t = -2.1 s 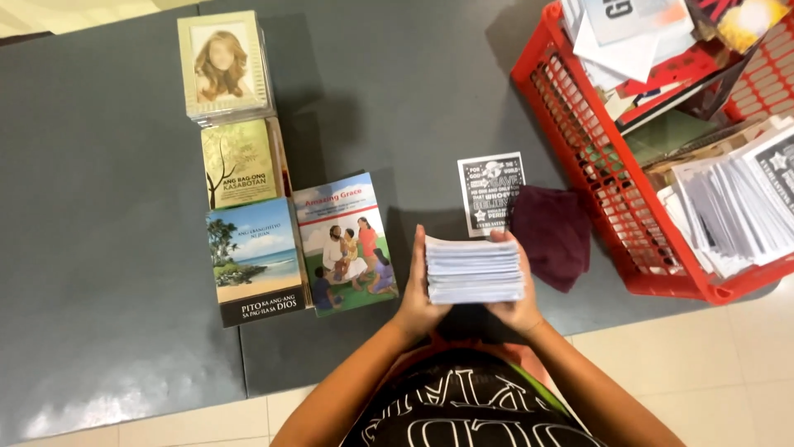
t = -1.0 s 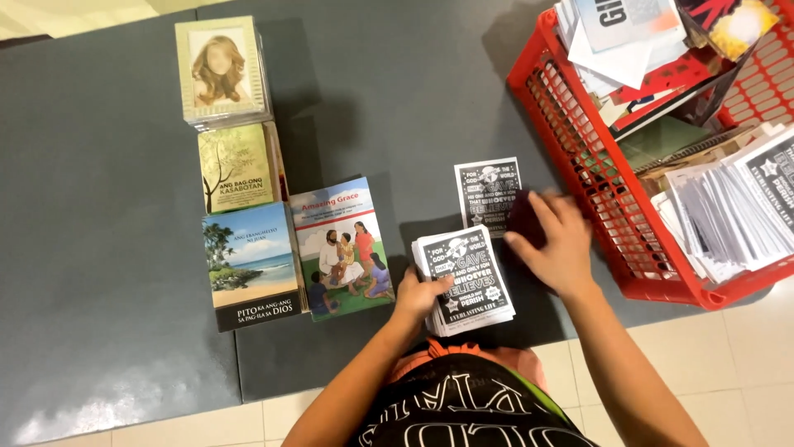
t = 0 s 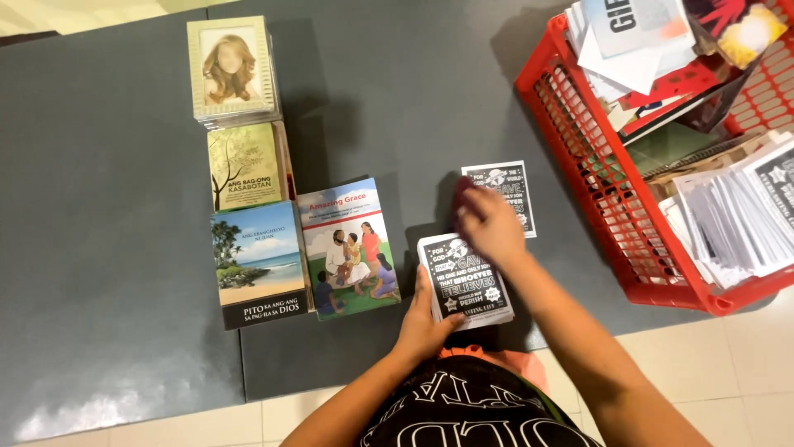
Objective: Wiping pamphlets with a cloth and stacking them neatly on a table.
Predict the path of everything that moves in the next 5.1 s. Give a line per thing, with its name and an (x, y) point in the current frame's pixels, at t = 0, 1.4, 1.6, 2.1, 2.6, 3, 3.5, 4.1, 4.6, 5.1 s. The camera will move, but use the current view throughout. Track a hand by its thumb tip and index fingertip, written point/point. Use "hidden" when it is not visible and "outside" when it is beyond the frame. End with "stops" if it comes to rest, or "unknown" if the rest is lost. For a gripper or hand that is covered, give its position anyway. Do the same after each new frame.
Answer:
maroon cloth: (464, 205) (524, 319) (535, 323) (557, 225) (555, 229) (453, 253) (480, 206) (520, 242) (537, 317) (566, 288)
black-and-white pamphlet: (466, 278) (464, 272) (482, 264) (505, 186) (501, 188) (508, 191) stops
black-and-white pamphlet: hidden hidden hidden (470, 277) (470, 277) (470, 277) (470, 277) (470, 277) (473, 274) (484, 269)
left hand: (461, 318)/(417, 267) (475, 333)/(457, 273) (473, 331)/(445, 270) (472, 331)/(448, 272) (473, 331)/(447, 271) (450, 317)/(434, 267) (454, 317)/(429, 266) (455, 315)/(429, 265) (462, 318)/(434, 264) (453, 306)/(437, 267)
right hand: (462, 211)/(466, 192) (492, 286)/(507, 282) (503, 284)/(507, 281) (527, 205)/(538, 197) (526, 226)/(550, 202) (441, 299)/(443, 267) (480, 220)/(482, 203) (522, 236)/(519, 229) (498, 288)/(510, 283) (543, 254)/(543, 255)

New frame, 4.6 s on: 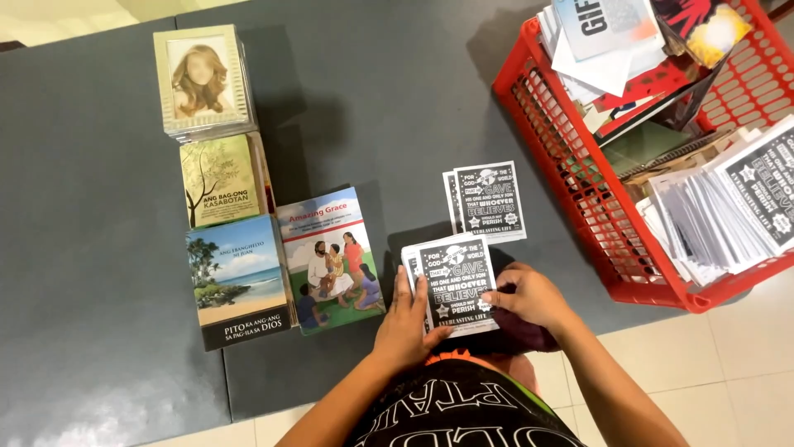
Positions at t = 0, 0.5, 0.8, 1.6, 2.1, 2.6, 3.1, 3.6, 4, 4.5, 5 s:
maroon cloth: (524, 327) (552, 296) (538, 319) (546, 236) (451, 263) (468, 254) (527, 233) (513, 267) (526, 268) (523, 266) (565, 266)
black-and-white pamphlet: (459, 284) (470, 279) (474, 279) (494, 200) stops
black-and-white pamphlet: hidden hidden hidden (462, 288) (462, 288) (462, 288) (462, 288) (464, 283) (464, 284) (471, 287) (521, 248)
left hand: (449, 330)/(419, 275) (440, 318)/(422, 278) (443, 319)/(423, 278) (444, 320)/(422, 278) (436, 326)/(418, 276) (442, 324)/(422, 277) (443, 320)/(421, 276) (436, 313)/(420, 274) stops
right hand: (484, 298)/(496, 292) (528, 263)/(529, 263) (495, 298)/(506, 293) (510, 221)/(535, 206) (423, 318)/(417, 278) (452, 297)/(451, 273) (511, 264)/(507, 244) (484, 296)/(500, 287) (506, 294)/(524, 290) (511, 287)/(520, 283) (532, 275)/(546, 264)

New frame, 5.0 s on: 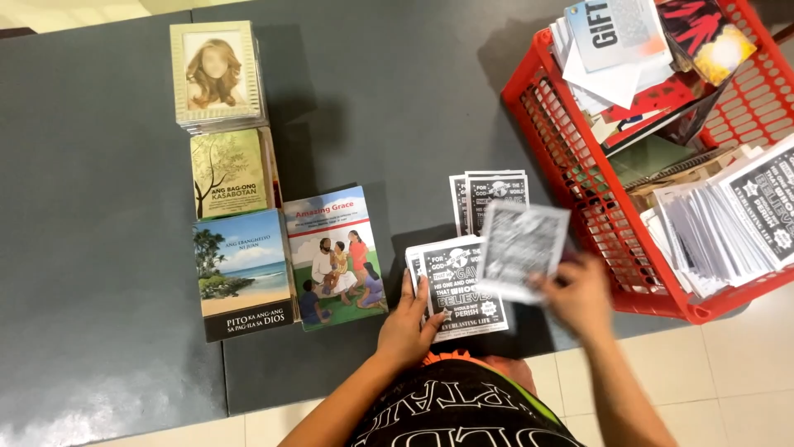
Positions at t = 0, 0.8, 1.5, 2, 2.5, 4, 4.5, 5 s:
maroon cloth: (566, 271) (573, 208) (491, 195) (505, 264) (558, 249) (502, 194) (503, 249) (557, 280)
black-and-white pamphlet: (522, 252) (500, 217) (500, 217) (500, 217) hidden hidden hidden hidden
black-and-white pamphlet: (462, 286) (462, 286) (462, 286) (464, 284) (518, 234) (523, 224) stops
black-and-white pamphlet: hidden hidden hidden hidden (466, 278) (466, 278) (463, 273) (503, 245)
right hand: (533, 279)/(546, 269) (544, 234)/(563, 225) (485, 224)/(472, 202) (482, 293)/(500, 293) (537, 248)/(549, 241) (499, 212)/(488, 196) (481, 286)/(500, 281) (522, 262)/(528, 257)

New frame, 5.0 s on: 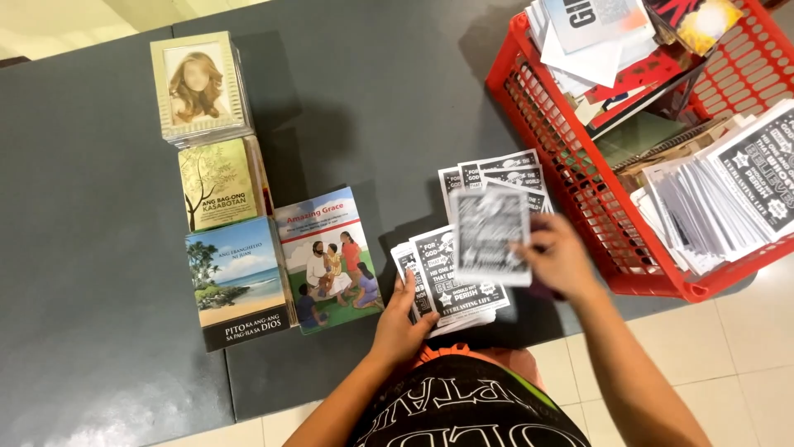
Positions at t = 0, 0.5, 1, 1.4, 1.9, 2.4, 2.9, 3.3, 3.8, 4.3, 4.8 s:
maroon cloth: (548, 267) (550, 222) (534, 242) (443, 245) (517, 225) (507, 289) (538, 242) (428, 261) (487, 200) (572, 280) (558, 272)
black-and-white pamphlet: (491, 236) (510, 210) (500, 210) (500, 210) (500, 210) (500, 210) hidden hidden hidden hidden hidden
black-and-white pamphlet: (459, 273) (459, 273) (459, 273) (459, 273) (459, 273) (466, 247) (512, 202) stops
left hand: (437, 315)/(406, 271) (436, 316)/(407, 270) (434, 315)/(406, 270) (432, 313)/(412, 269) (434, 316)/(404, 270) (432, 315)/(404, 267) (431, 313)/(400, 267) (414, 316)/(391, 267) (410, 280)/(397, 245) (423, 254)/(465, 239) (417, 261)/(438, 248)
right hand: (512, 251)/(519, 246) (520, 224)/(539, 222) (529, 250)/(543, 251) (420, 280)/(424, 243) (540, 209)/(520, 182) (521, 277)/(506, 255) (534, 238)/(545, 211) (415, 293)/(410, 263) (487, 192)/(498, 176) (591, 270)/(589, 258) (573, 260)/(575, 247)

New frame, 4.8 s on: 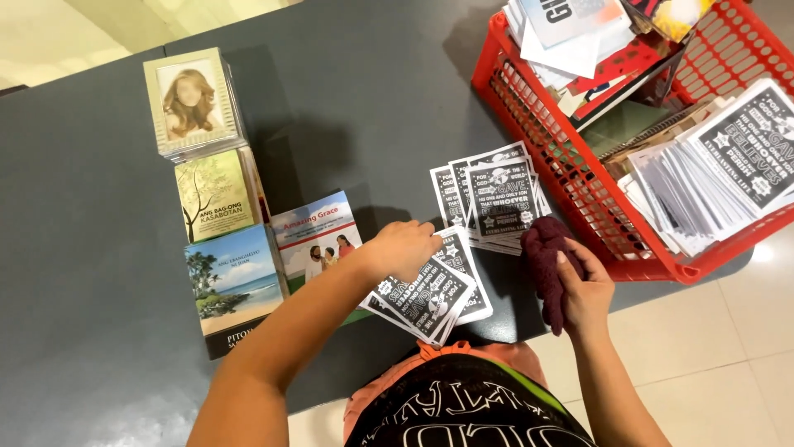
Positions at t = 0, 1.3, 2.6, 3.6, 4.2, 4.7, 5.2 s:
maroon cloth: (547, 267) (551, 269) (501, 265) (432, 209) (547, 277) (562, 276) (483, 262)
black-and-white pamphlet: (422, 289) (502, 193) (503, 194) (503, 194) (503, 194) hidden hidden
black-and-white pamphlet: hidden hidden (425, 286) (430, 272) (404, 248) (489, 193) (492, 187)
left hand: (407, 264)/(428, 250) (465, 267)/(514, 257) (412, 310)/(428, 308) (425, 315)/(419, 301) (378, 253)/(372, 251) (465, 176)/(461, 173) (410, 272)/(375, 221)
right hand: (561, 255)/(562, 241) (569, 259)/(569, 247) (485, 242)/(464, 237) (440, 207)/(429, 191) (568, 258)/(555, 250) (611, 241)/(581, 227) (493, 297)/(487, 251)

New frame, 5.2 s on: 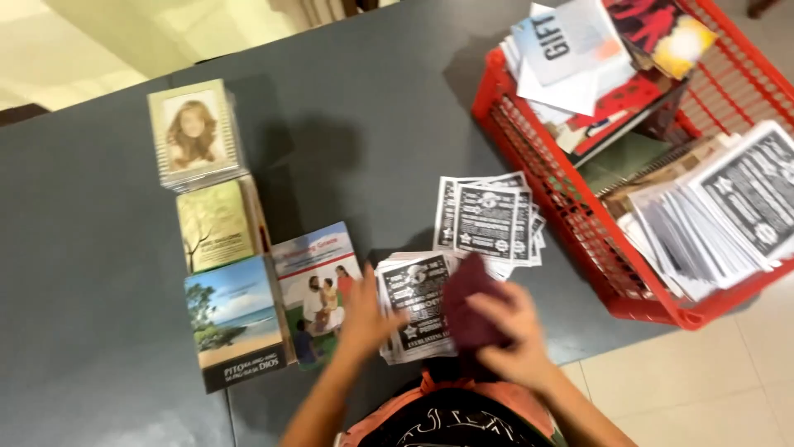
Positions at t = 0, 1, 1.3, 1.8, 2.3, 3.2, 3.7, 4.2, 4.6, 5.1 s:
maroon cloth: (474, 310) (497, 274) (552, 305) (554, 318) (422, 335) (495, 313) (492, 343) (524, 266) (453, 322) (403, 269)
stack of black-and-white pamphlets: (421, 307) (421, 307) (421, 307) (421, 307) (422, 314) (410, 336) (410, 336) (412, 329) stops
black-and-white pamphlet: (421, 304) (408, 311) (442, 256) (484, 216) (472, 243) (472, 243) (472, 243) hidden hidden hidden
black-and-white pamphlet: hidden hidden (426, 311) (426, 311) (426, 311) (415, 311) (416, 308) (488, 234) (480, 247) (480, 247)
left hand: (403, 315)/(367, 264) (385, 291)/(374, 274) (423, 222)/(421, 214) (468, 192)/(459, 167) (397, 342)/(380, 292) (379, 291)/(377, 283) (383, 270)/(382, 268) (389, 314)/(377, 272) (386, 310)/(380, 277) (386, 307)/(378, 282)
right hand: (485, 347)/(478, 301) (517, 273)/(513, 249) (571, 309)/(565, 280) (574, 328)/(573, 304) (427, 374)/(405, 350) (519, 305)/(484, 268) (506, 344)/(469, 311) (533, 250)/(511, 237) (457, 335)/(437, 295) (396, 297)/(377, 269)

